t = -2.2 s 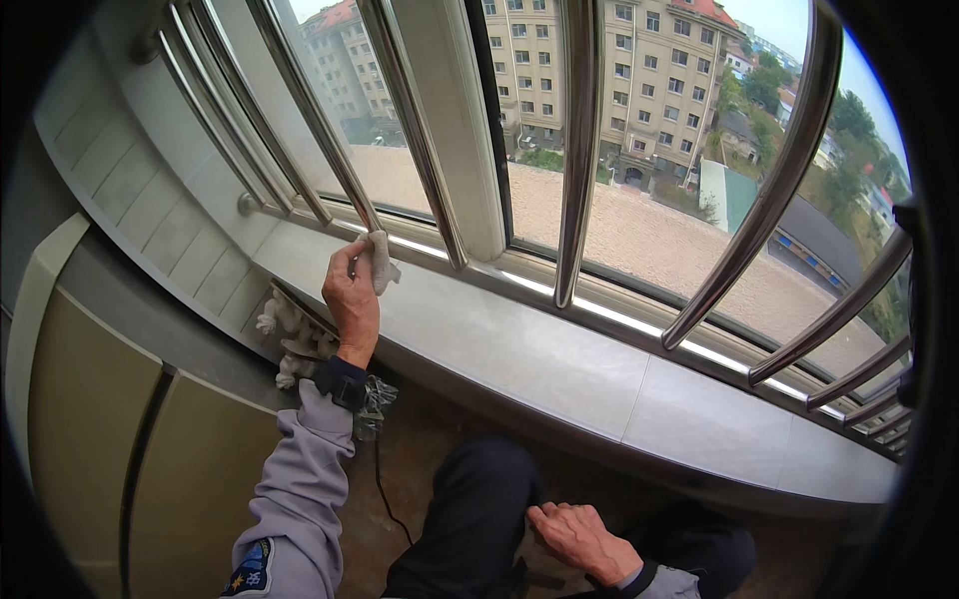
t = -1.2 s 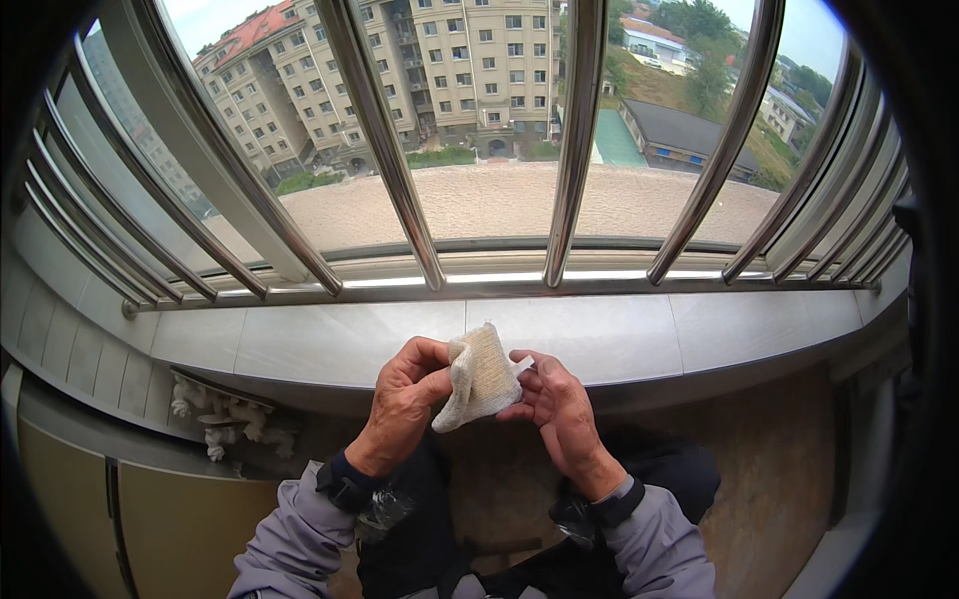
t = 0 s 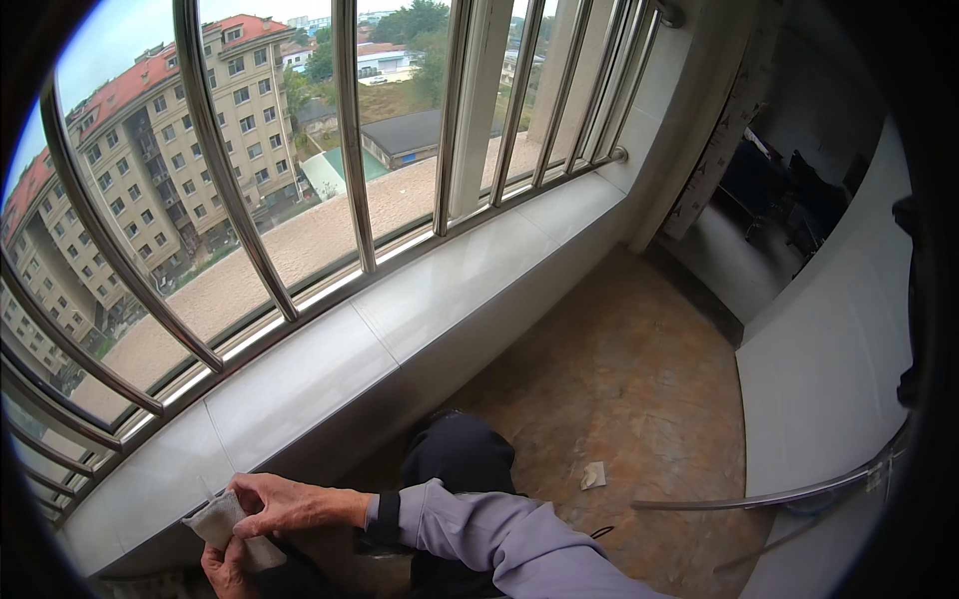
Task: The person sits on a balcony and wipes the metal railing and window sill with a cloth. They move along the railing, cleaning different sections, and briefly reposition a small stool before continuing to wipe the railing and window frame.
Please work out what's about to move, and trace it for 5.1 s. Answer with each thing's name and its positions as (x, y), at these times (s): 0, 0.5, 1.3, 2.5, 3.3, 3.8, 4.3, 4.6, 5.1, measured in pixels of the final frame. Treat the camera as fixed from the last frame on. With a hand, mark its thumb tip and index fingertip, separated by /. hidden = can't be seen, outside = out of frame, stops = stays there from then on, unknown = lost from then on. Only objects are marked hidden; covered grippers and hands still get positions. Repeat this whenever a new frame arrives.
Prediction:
beige cleaning cloth with tag: (225, 527) (218, 526) hidden (275, 553) (274, 543) (278, 550) (265, 559) (260, 543) (255, 542)
left hand: (237, 538)/(234, 521) (224, 531)/(218, 512) (241, 538)/(251, 528) (273, 554)/(271, 532) (255, 538)/(266, 516) (255, 544)/(259, 523) (256, 548)/(252, 525) (245, 552)/(240, 531) (248, 554)/(243, 527)
right hand: (252, 532)/(244, 519) (250, 535)/(246, 522) (252, 528)/(251, 515) (264, 524)/(267, 517) (263, 518)/(254, 507) (256, 517)/(256, 506) (250, 528)/(252, 521) (242, 503)/(249, 488) (248, 526)/(248, 517)

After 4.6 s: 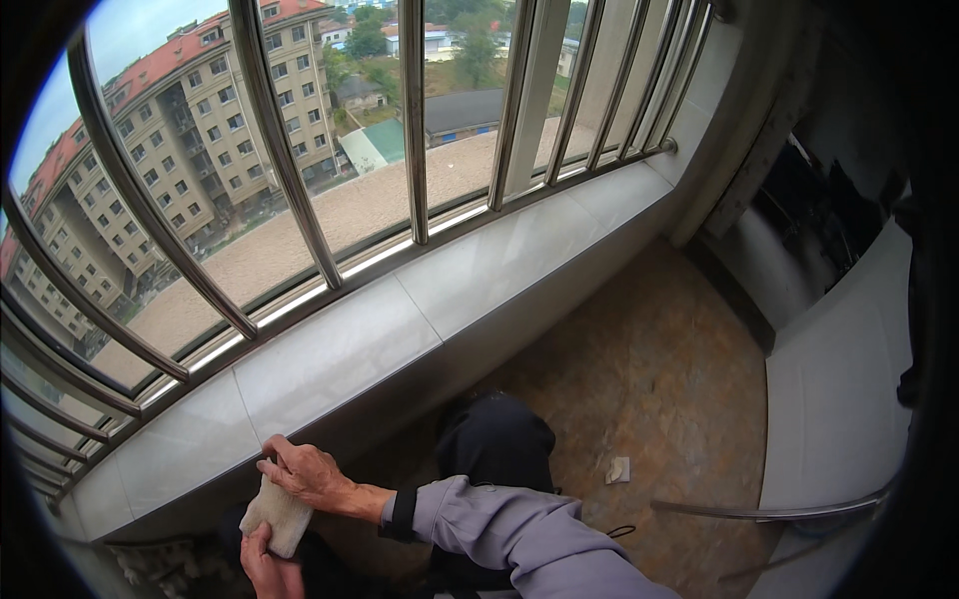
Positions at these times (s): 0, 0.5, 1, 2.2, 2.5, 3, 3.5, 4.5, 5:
beige cleaning cloth with tag: (279, 517) (274, 516) (267, 505) (250, 540) (225, 553) (250, 521) (253, 510) (305, 554) (339, 595)
left hand: (262, 526)/(259, 503) (265, 528)/(263, 499) (277, 524)/(269, 498) (250, 547)/(236, 521) (226, 555)/(214, 536) (249, 525)/(245, 515) (255, 515)/(255, 505) (304, 559)/(309, 556) outside
right hand: (264, 475)/(273, 460) (268, 499)/(269, 490) (269, 500)/(260, 490) (321, 530)/(320, 505) (560, 452)/(554, 442) (523, 529)/(515, 525) (505, 567)/(501, 566) outside unknown

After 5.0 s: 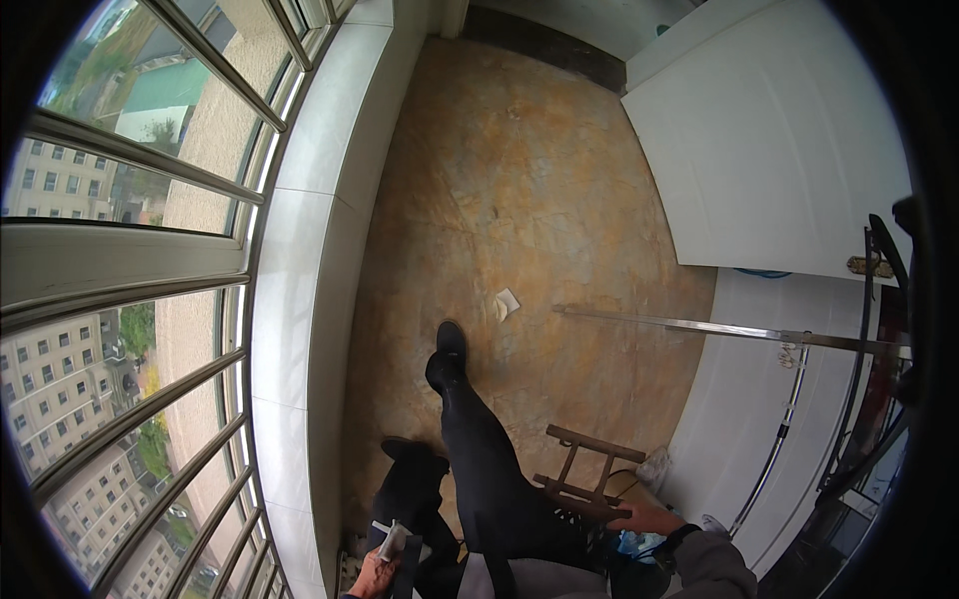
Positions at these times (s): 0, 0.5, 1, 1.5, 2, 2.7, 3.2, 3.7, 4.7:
beige cleaning cloth with tag: (396, 544) (382, 545) (369, 534) (353, 526) (371, 534) (383, 502) (404, 492) (429, 480) (410, 413)
wooden stool with blue woven seat: (587, 491) (591, 516) (609, 531) (611, 495) (590, 368) (515, 298) (522, 290) (539, 293) hidden
left hand: (398, 558)/(399, 549) (378, 558)/(382, 551) (360, 544)/(367, 539) (346, 543)/(352, 537) (371, 549)/(371, 541) (387, 512)/(380, 508) (407, 500)/(409, 494) (438, 495)/(441, 486) (421, 417)/(431, 427)
right hand: (609, 527)/(611, 518) (628, 544)/(627, 538) (666, 554)/(660, 535) (671, 530)/(665, 511) (624, 432)/(617, 434) (557, 344)/(561, 344) (557, 308)/(565, 291) (591, 291)/(586, 272) (631, 164)/(631, 153)

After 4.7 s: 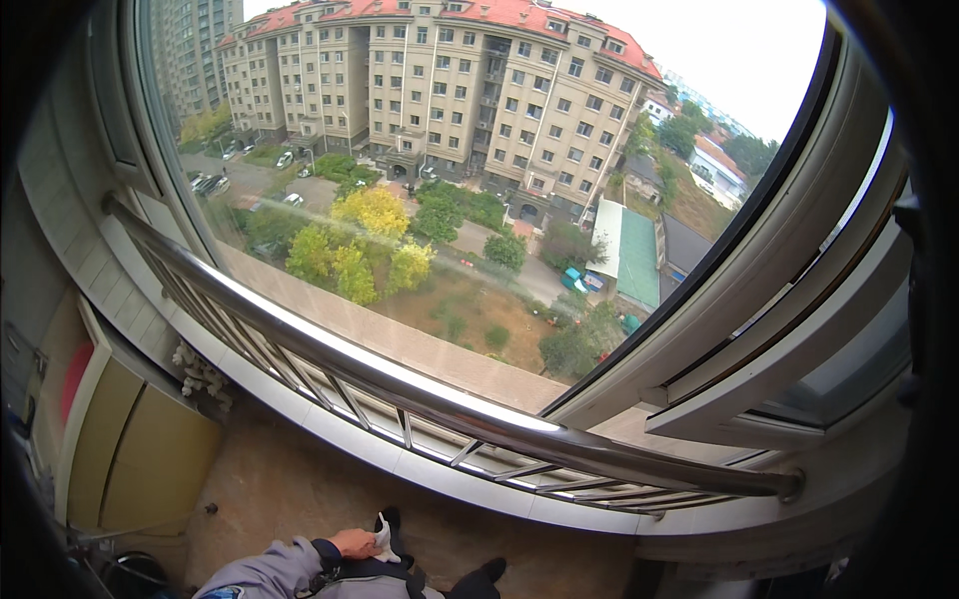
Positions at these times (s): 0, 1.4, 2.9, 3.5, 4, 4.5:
beige cleaning cloth with tag: (385, 544) outside outside outside outside (425, 587)
wooden stool with blue woven seat: hidden (594, 591) (588, 586) outside outside outside
left hand: (385, 553)/(370, 551) outside outside outside outside (429, 588)/(425, 586)

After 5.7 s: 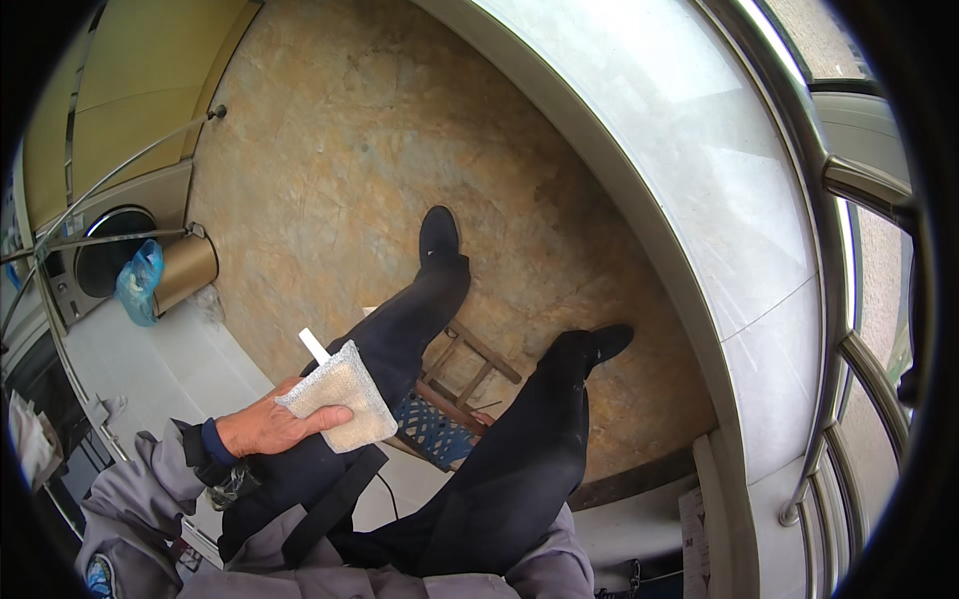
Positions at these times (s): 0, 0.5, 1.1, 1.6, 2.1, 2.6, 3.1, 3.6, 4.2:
beige cleaning cloth with tag: (343, 398) (356, 416) (347, 467) hidden hidden hidden hidden hidden hidden
wooden stool with blue woven seat: (447, 407) (458, 407) (361, 525) hidden hidden hidden hidden hidden hidden
left hand: (347, 417)/(359, 400) (362, 432)/(370, 415) (341, 493)/(363, 457) unknown
right hand: (515, 498)/(520, 491) (534, 484)/(538, 477) (538, 507)/(557, 460) unknown

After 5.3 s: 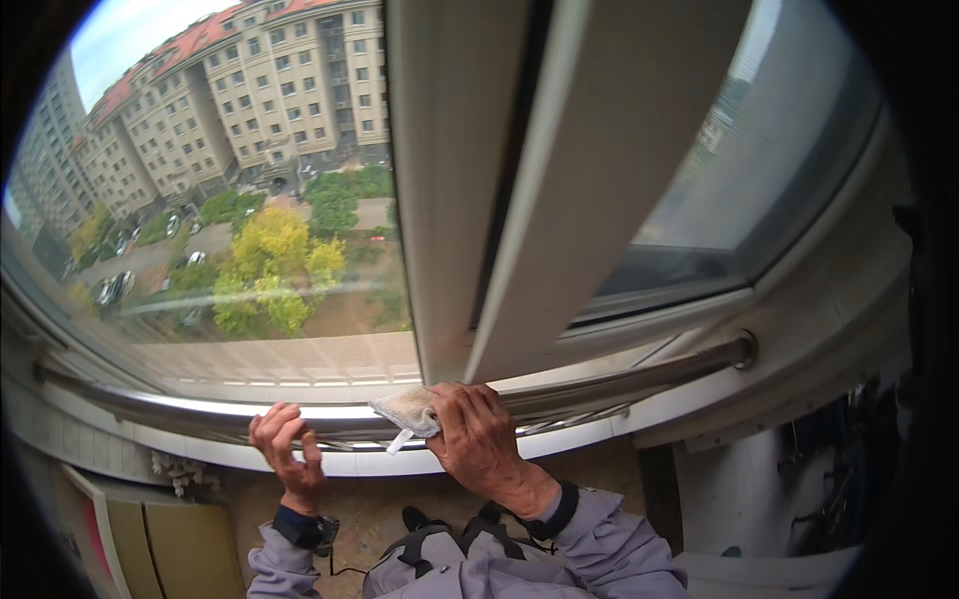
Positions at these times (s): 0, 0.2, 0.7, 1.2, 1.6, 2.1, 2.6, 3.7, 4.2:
beige cleaning cloth with tag: (411, 410) (565, 385) (624, 357) (593, 366) (435, 402) (728, 360) (690, 376) (480, 390) (407, 394)
left hand: (307, 433)/(301, 422) (290, 430)/(288, 417) (282, 426)/(280, 411) (288, 429)/(285, 417) (281, 427)/(276, 410) (272, 423)/(272, 407) (272, 423)/(272, 409) (309, 426)/(304, 415) (297, 455)/(277, 435)
right hand: (439, 429)/(438, 396) (577, 400)/(581, 372) (636, 364)/(640, 357) (603, 364)/(610, 360) (457, 416)/(456, 400) (718, 371)/(720, 368) (687, 386)/(705, 374) (490, 388)/(500, 391) (419, 404)/(425, 396)

